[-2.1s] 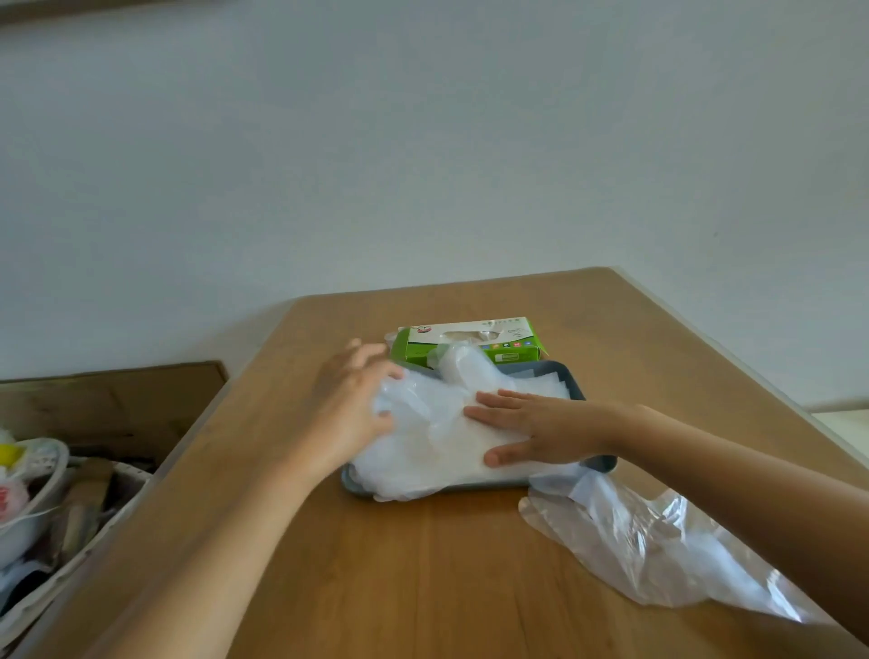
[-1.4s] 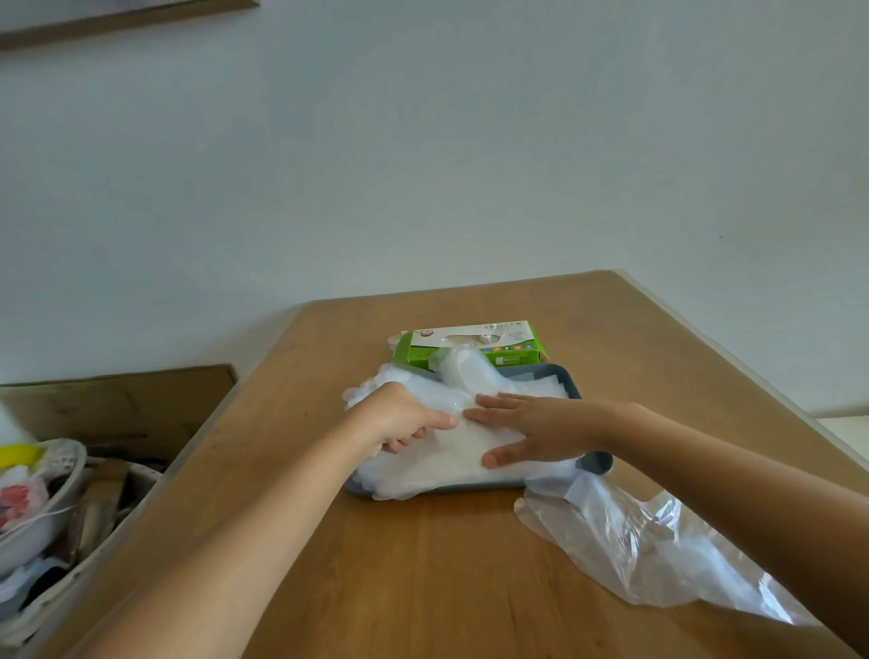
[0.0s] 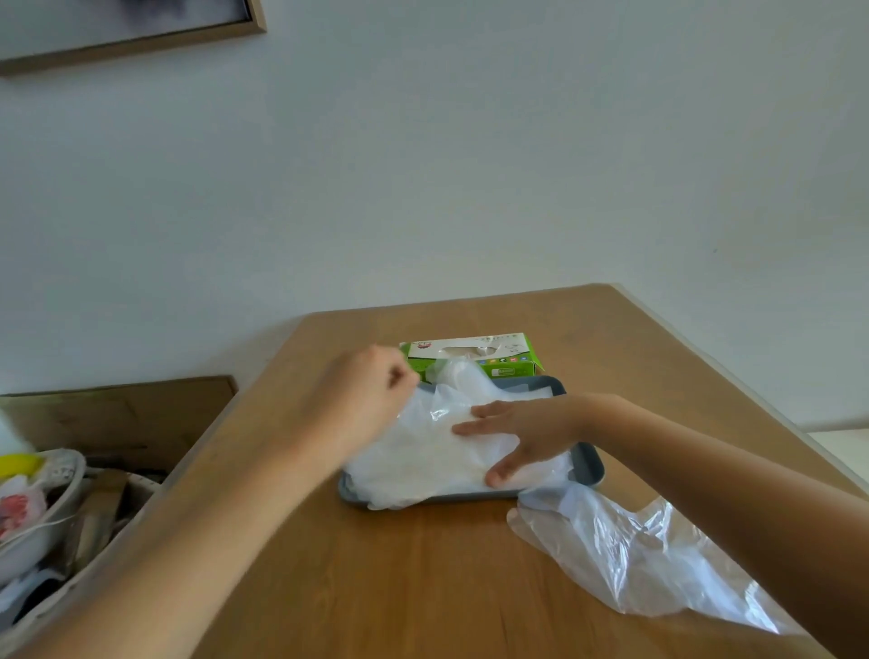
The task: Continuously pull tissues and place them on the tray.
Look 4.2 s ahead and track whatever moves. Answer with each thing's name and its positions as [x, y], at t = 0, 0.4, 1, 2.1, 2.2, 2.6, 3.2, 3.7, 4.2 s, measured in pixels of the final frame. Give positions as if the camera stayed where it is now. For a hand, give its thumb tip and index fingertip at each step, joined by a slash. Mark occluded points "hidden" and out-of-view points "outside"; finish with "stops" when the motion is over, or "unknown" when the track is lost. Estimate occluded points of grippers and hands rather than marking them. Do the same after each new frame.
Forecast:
clear plastic glove: [441, 438] [427, 413] [454, 438] [459, 450] [459, 450] [459, 450] hidden hidden hidden
clear plastic glove: [641, 557] [641, 557] [641, 557] [625, 432] [586, 409] [493, 348] [461, 398] [459, 435] [484, 439]
left hand: [406, 370]/[402, 387] [469, 426]/[481, 403] [408, 420]/[373, 394] [579, 421]/[582, 425] [545, 408]/[537, 406] [431, 358]/[406, 356] [383, 390]/[381, 394] [384, 406]/[357, 430] [494, 460]/[484, 404]
right hand: [484, 481]/[450, 421] [484, 480]/[462, 414] [503, 474]/[492, 403] [579, 352]/[569, 375] [565, 322]/[559, 346] [517, 312]/[516, 307] [531, 392]/[516, 379] [535, 442]/[518, 439] [520, 423]/[544, 447]

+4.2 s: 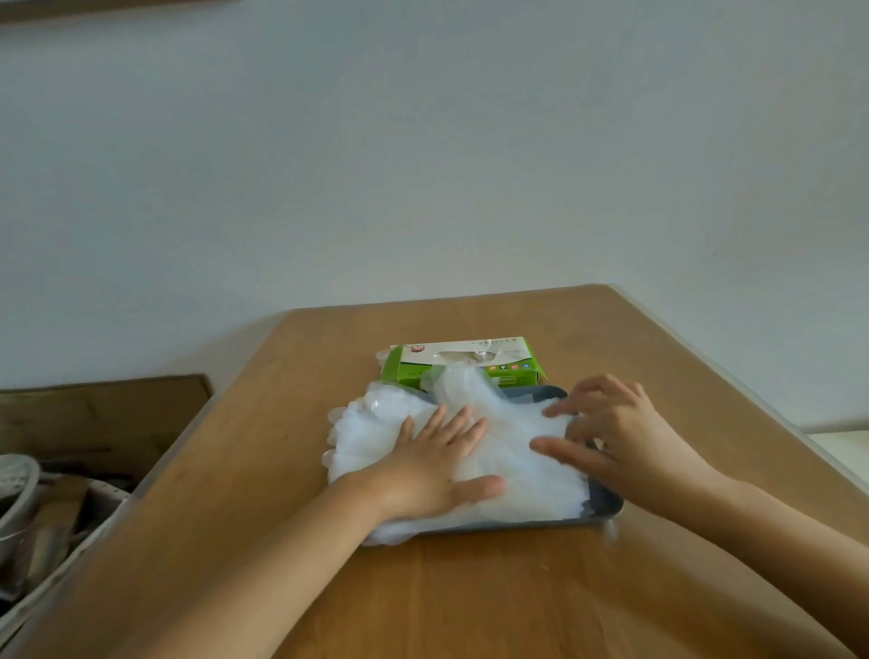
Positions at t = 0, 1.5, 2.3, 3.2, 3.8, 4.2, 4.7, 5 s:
clear plastic glove: [482, 451] [462, 479] [462, 479] [462, 479] hidden hidden hidden hidden
clear plastic glove: hidden hidden [461, 317] [455, 367] [436, 438] [453, 454] [459, 426] [474, 455]
left hand: [499, 483]/[486, 417] [433, 364]/[424, 344] [431, 365]/[424, 342] [431, 361]/[409, 372] [369, 450]/[352, 461] [407, 375]/[420, 364] [503, 460]/[518, 432] [505, 477]/[502, 415]
right hand: [538, 451]/[558, 472] [458, 350]/[457, 354] [458, 299]/[461, 307] [497, 371]/[488, 347] [511, 396]/[525, 421] [509, 402]/[511, 428] [530, 406]/[535, 407] [494, 485]/[484, 443]

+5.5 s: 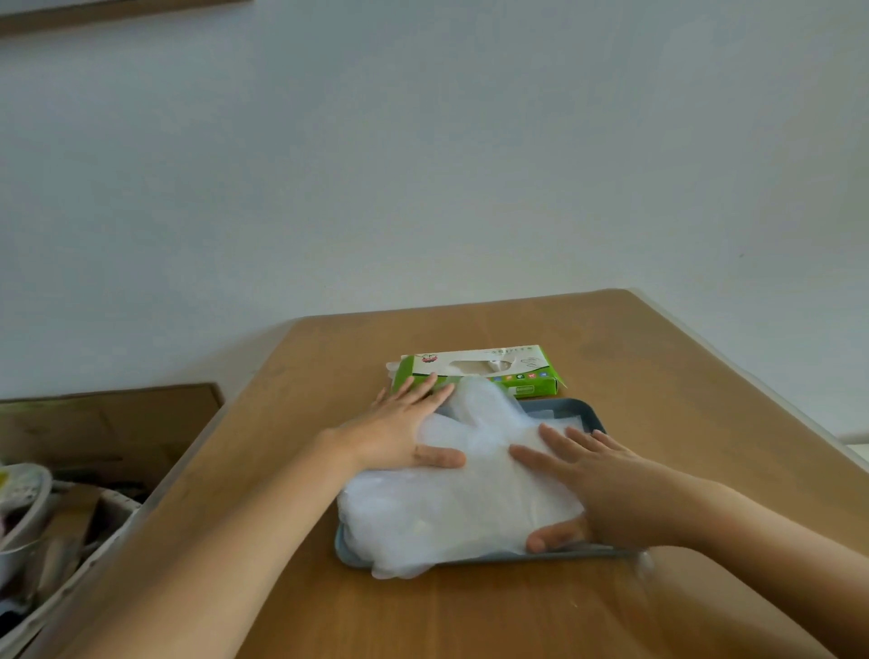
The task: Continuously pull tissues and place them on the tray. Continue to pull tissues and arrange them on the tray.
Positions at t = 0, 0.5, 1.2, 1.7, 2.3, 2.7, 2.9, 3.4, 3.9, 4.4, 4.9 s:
clear plastic glove: hidden hidden [476, 368] [495, 355] [473, 341] [484, 289] [495, 399] [573, 428] [516, 463] [488, 467] [468, 476]
left hand: [464, 461]/[452, 379] [445, 402]/[428, 366] [439, 407]/[433, 371] [438, 409]/[432, 373] [433, 382]/[429, 376] [387, 312]/[405, 313] [398, 307]/[438, 268] [491, 422]/[521, 413] [525, 428]/[524, 401] [483, 402]/[494, 417] [407, 449]/[424, 447]
right hand: [527, 543]/[505, 437] [504, 349]/[475, 357] [477, 356]/[475, 359] [480, 328]/[494, 334] [479, 370]/[489, 306] [501, 263]/[472, 267] [489, 343]/[466, 353] [547, 370]/[539, 358] [523, 347]/[489, 332] [475, 353]/[503, 388] [524, 444]/[542, 459]

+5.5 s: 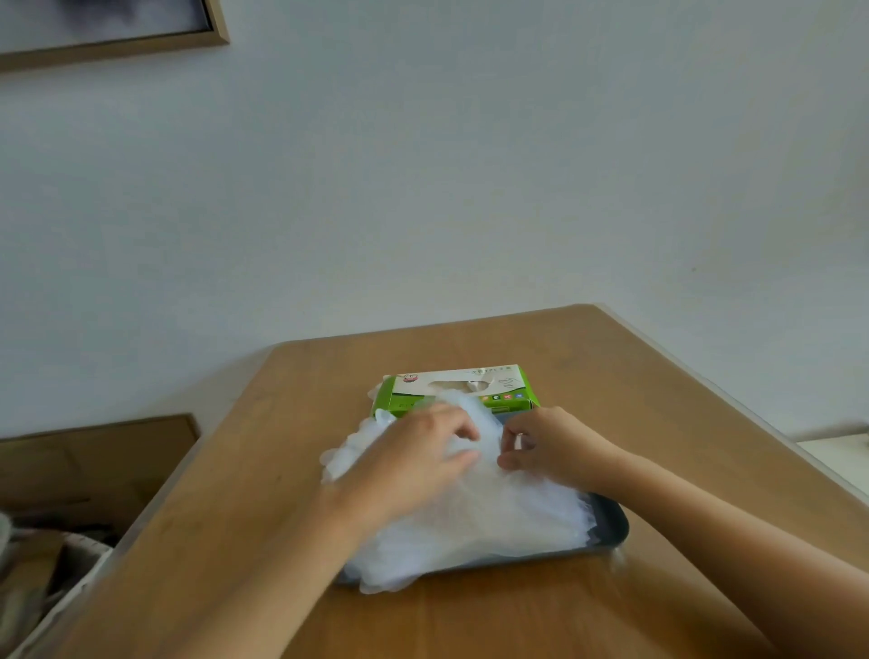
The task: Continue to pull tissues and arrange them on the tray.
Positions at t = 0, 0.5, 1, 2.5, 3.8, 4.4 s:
clear plastic glove: [475, 492] [469, 490] [450, 497] stops
left hand: [480, 446]/[481, 435] [495, 519]/[487, 457] [362, 555]/[370, 457] [413, 403]/[416, 377] [414, 402]/[422, 381] [408, 396]/[422, 383]
right hand: [496, 458]/[504, 456] [490, 465]/[485, 433] [507, 541]/[482, 452] [454, 381]/[454, 385] [451, 383]/[450, 387] [475, 285]/[467, 297]

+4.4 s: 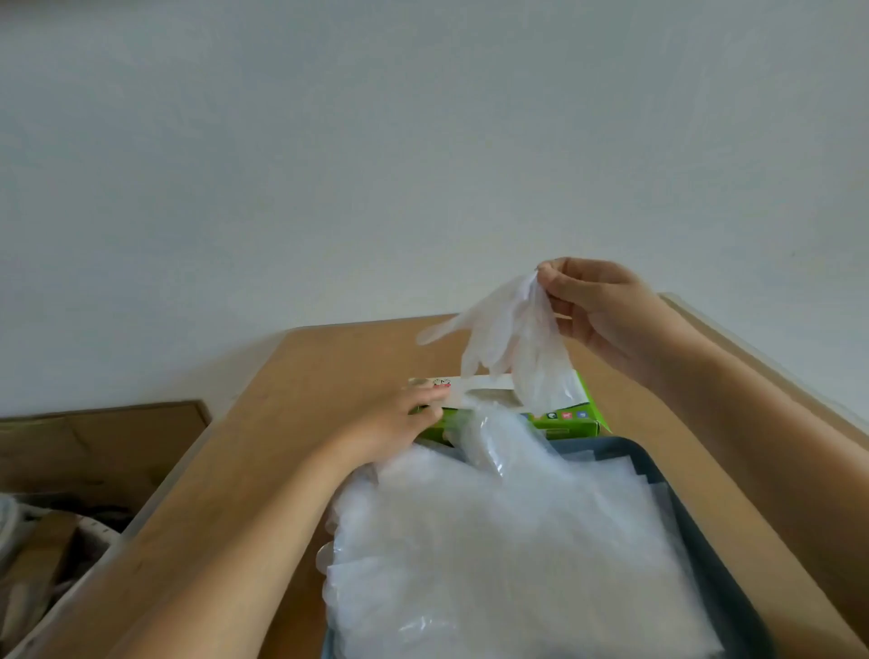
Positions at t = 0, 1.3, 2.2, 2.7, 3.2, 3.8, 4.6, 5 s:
clear plastic glove: [519, 337] [533, 493] [520, 486] [492, 530] [542, 540] [503, 537] stops
left hand: [440, 409]/[457, 391] [408, 470]/[431, 459] [478, 475]/[484, 473] [422, 483]/[396, 495] [573, 583]/[574, 513] [462, 644]/[478, 483] [460, 401]/[449, 364] [465, 415]/[452, 371]
right hand: [539, 271]/[528, 288] [585, 421]/[571, 444] [599, 382]/[582, 418] [595, 498]/[620, 530] [603, 493]/[658, 539] [595, 628]/[554, 500] [510, 388]/[484, 392] [488, 399]/[484, 404]

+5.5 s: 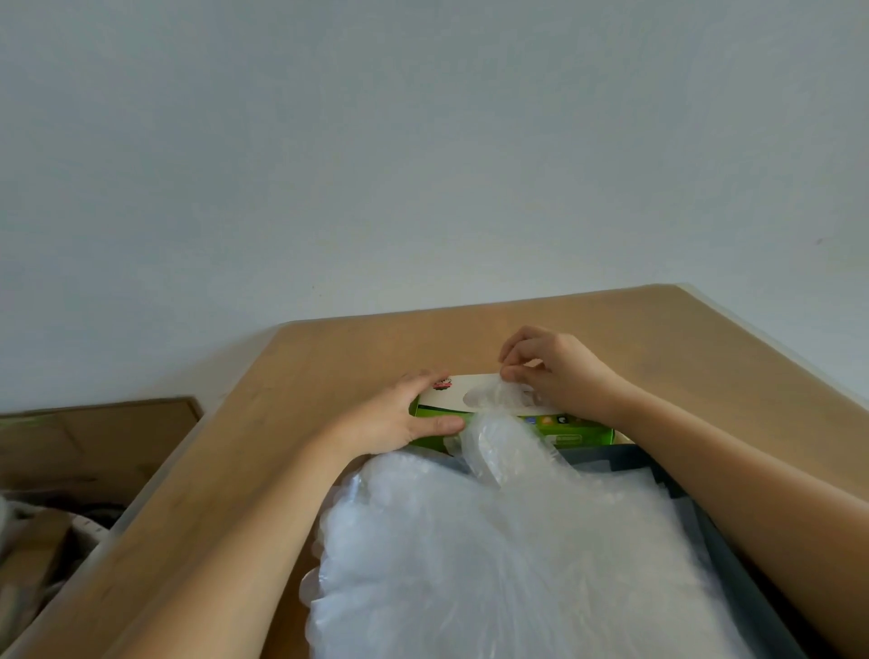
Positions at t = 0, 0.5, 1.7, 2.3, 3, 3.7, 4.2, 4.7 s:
clear plastic glove: [502, 393] [503, 375] [523, 372] [531, 366] [552, 370] [725, 526] [545, 566] [507, 571]
left hand: [463, 419]/[454, 370] [464, 418]/[456, 372] [523, 352]/[506, 364] [499, 395]/[508, 373] [504, 279]/[506, 315] [642, 524]/[639, 499] [498, 503]/[474, 495] [321, 465]/[324, 441]
right hand: [504, 372]/[508, 383] [490, 363]/[516, 329] [530, 324]/[531, 344] [524, 333]/[540, 368] [580, 349]/[525, 341] [615, 324]/[590, 291] [595, 453]/[614, 481] [599, 500]/[593, 511]

